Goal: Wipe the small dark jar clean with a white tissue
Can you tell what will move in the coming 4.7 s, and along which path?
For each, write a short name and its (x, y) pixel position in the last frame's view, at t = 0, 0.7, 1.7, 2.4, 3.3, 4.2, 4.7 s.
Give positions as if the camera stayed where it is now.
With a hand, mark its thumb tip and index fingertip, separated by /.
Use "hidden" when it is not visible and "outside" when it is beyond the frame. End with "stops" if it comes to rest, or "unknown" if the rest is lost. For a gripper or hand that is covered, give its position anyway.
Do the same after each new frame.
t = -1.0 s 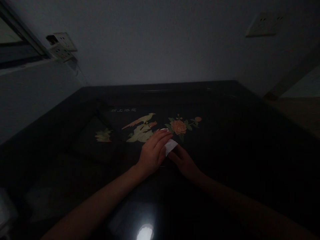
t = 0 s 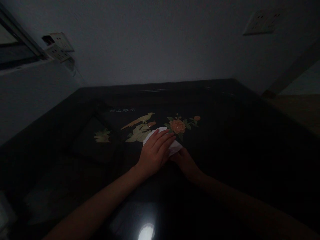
white tissue: (165, 140) (160, 140) (158, 140) (157, 137) (158, 138) (161, 143) (159, 139)
left hand: (168, 149)/(177, 138) (155, 135)/(164, 130) (153, 134)/(161, 133) (153, 133)/(162, 131) (153, 133)/(163, 133) (158, 136)/(167, 133) (158, 133)/(162, 126)
right hand: (166, 149)/(164, 147) (172, 145)/(166, 141) (169, 148)/(165, 140) (166, 150)/(163, 143) (170, 147)/(165, 144) (168, 154)/(165, 142) (165, 159)/(162, 143)

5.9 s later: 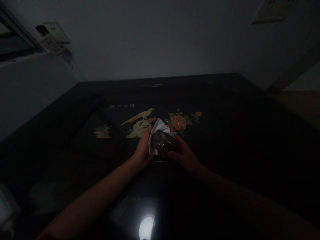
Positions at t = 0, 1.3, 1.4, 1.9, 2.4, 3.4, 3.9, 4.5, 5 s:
small dark glass jar: (164, 143) (165, 146) (166, 146) (167, 146) (165, 145) (164, 144) (170, 148) (166, 145) (169, 147)
white tissue: (158, 131) (158, 138) (160, 139) (161, 139) (158, 134) (158, 132) (167, 141) (159, 134) (164, 140)
left hand: (155, 124)/(169, 128) (155, 130)/(165, 129) (154, 133)/(166, 130) (156, 132)/(168, 131) (156, 129)/(166, 130) (159, 130)/(168, 131) (160, 138)/(171, 131) (156, 130)/(166, 130) (158, 134)/(168, 129)
right hand: (166, 154)/(168, 142) (167, 154)/(167, 141) (166, 154)/(168, 141) (165, 154)/(169, 143) (168, 151)/(168, 141) (170, 148)/(168, 142) (166, 152)/(170, 143) stops

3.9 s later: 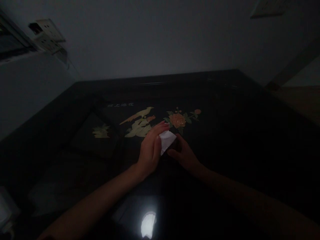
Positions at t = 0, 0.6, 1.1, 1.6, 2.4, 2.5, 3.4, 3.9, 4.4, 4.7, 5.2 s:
white tissue: (166, 140) (158, 132) (163, 139) (163, 138) (163, 139) (167, 140) (158, 133) (171, 142) (162, 136) (157, 132) (172, 143)
left hand: (159, 136)/(170, 129) (155, 128)/(165, 128) (157, 133)/(167, 128) (158, 131)/(169, 128) (156, 133)/(166, 128) (161, 137)/(171, 130) (157, 128)/(168, 130) (164, 139)/(174, 134) unknown

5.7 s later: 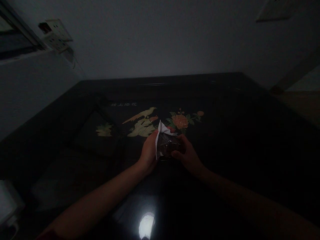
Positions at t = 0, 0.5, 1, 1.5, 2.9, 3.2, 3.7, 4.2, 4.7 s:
small dark glass jar: (169, 145) (171, 145) (172, 146) (168, 145) (169, 145) (176, 149) (169, 145) (171, 146) (173, 146)
white tissue: (161, 133) (166, 137) (167, 137) (161, 133) (161, 133) (174, 142) (161, 133) (165, 136) (169, 139)
left hand: (161, 129)/(170, 130) (162, 132)/(172, 131) (163, 130)/(172, 130) (163, 130)/(175, 132) (160, 129)/(169, 131) (168, 138)/(178, 134) (160, 130)/(170, 131) (161, 130)/(171, 131) (165, 133)/(176, 133)

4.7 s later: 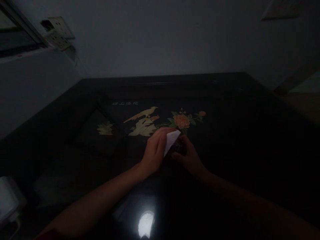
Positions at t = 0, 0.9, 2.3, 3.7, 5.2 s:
small dark glass jar: (174, 147) (167, 142) (175, 138) (171, 142) (173, 146)
white tissue: (170, 139) (159, 129) (160, 135) (163, 134) (167, 139)
left hand: (166, 134)/(178, 134) (159, 126)/(168, 128) (155, 125)/(165, 122) (158, 126)/(170, 128) (161, 133)/(171, 128)
right hand: (170, 154)/(176, 144) (170, 151)/(177, 134) (184, 140)/(175, 137) (172, 151)/(174, 139) (168, 155)/(172, 140)

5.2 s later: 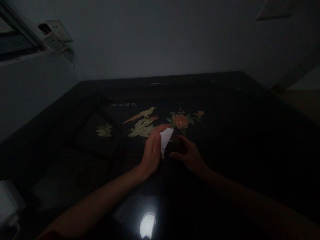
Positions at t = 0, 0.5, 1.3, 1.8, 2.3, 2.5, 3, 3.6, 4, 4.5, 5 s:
small dark glass jar: (172, 145) (170, 146) (176, 147) (169, 143) (171, 145) (175, 148) (169, 144) (173, 145) (171, 144) (175, 133) (180, 129)
white tissue: (166, 139) (161, 136) (171, 141) (161, 133) (162, 136) (171, 142) (160, 132) (165, 138) stops
left hand: (159, 133)/(169, 128) (160, 127)/(171, 127) (164, 139)/(174, 130) (159, 128)/(169, 127) (158, 131)/(169, 129) (166, 140)/(176, 132) (159, 129)/(170, 129) (160, 134)/(170, 128) (159, 129)/(170, 127) (150, 121)/(166, 122) (168, 136)/(168, 123)
right hand: (167, 154)/(171, 140) (170, 154)/(173, 143) (167, 154)/(172, 142) (168, 153)/(173, 143) (167, 155)/(173, 143) (167, 155)/(173, 143) (168, 155)/(173, 143) (167, 153)/(173, 142) (168, 152)/(174, 142) (180, 140)/(178, 137) (184, 135)/(182, 133)

